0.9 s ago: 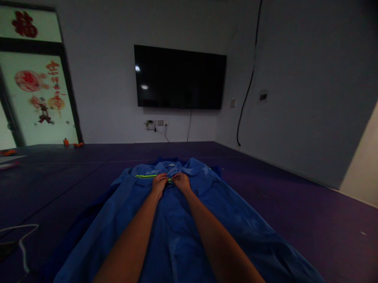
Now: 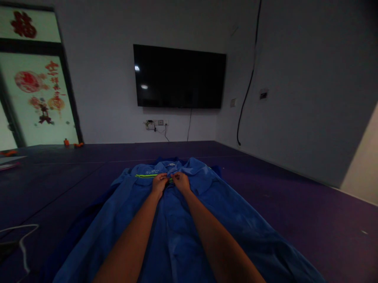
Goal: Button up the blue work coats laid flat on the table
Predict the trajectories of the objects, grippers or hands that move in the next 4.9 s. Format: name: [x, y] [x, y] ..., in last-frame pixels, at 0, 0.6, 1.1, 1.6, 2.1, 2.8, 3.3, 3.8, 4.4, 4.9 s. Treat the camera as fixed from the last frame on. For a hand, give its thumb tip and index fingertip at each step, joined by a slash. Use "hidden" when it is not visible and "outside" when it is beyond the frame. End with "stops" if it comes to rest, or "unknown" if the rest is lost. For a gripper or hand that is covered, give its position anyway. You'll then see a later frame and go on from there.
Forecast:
right hand: [171, 176]/[171, 179] [172, 175]/[172, 180] [172, 175]/[173, 181] [172, 175]/[172, 179] [172, 175]/[172, 179] [172, 175]/[172, 179] [173, 175]/[172, 180] [173, 175]/[172, 179] [174, 175]/[171, 172] [169, 186]/[167, 178]

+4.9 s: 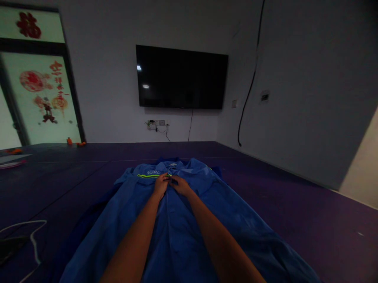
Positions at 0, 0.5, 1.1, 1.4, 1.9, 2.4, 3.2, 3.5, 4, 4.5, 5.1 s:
left hand: [169, 181]/[169, 173] [168, 188]/[169, 187] [170, 191]/[174, 187] [170, 191]/[172, 187] [170, 193]/[173, 193] [168, 187]/[170, 186] [169, 187]/[171, 186] [168, 190]/[171, 186] stops
right hand: [170, 186]/[168, 178] [172, 192]/[169, 186] [172, 187]/[175, 192] [176, 189]/[175, 191] [175, 189]/[175, 193] [175, 188]/[174, 190] stops

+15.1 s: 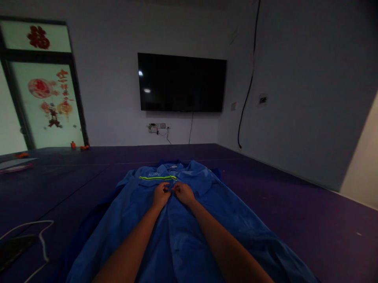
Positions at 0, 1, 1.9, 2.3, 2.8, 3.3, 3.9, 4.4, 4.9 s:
blue work coat with neon stripe: [173, 218] [173, 217] [173, 217] [173, 217] [175, 227] [176, 232] [176, 232] [178, 230] [178, 229]
left hand: [169, 193]/[170, 184] [169, 193]/[170, 185] [169, 193]/[171, 186] [169, 193]/[170, 185] [167, 194]/[169, 189] [169, 214]/[171, 203] [172, 224]/[178, 207] [177, 224]/[180, 211] [173, 222]/[179, 225]
right hand: [173, 190]/[173, 190] [174, 189]/[173, 191] [174, 191]/[172, 192] [175, 192]/[172, 192] [173, 201]/[170, 193] [174, 222]/[172, 209] [174, 218]/[173, 219] [182, 214]/[179, 217] [179, 215]/[177, 211]

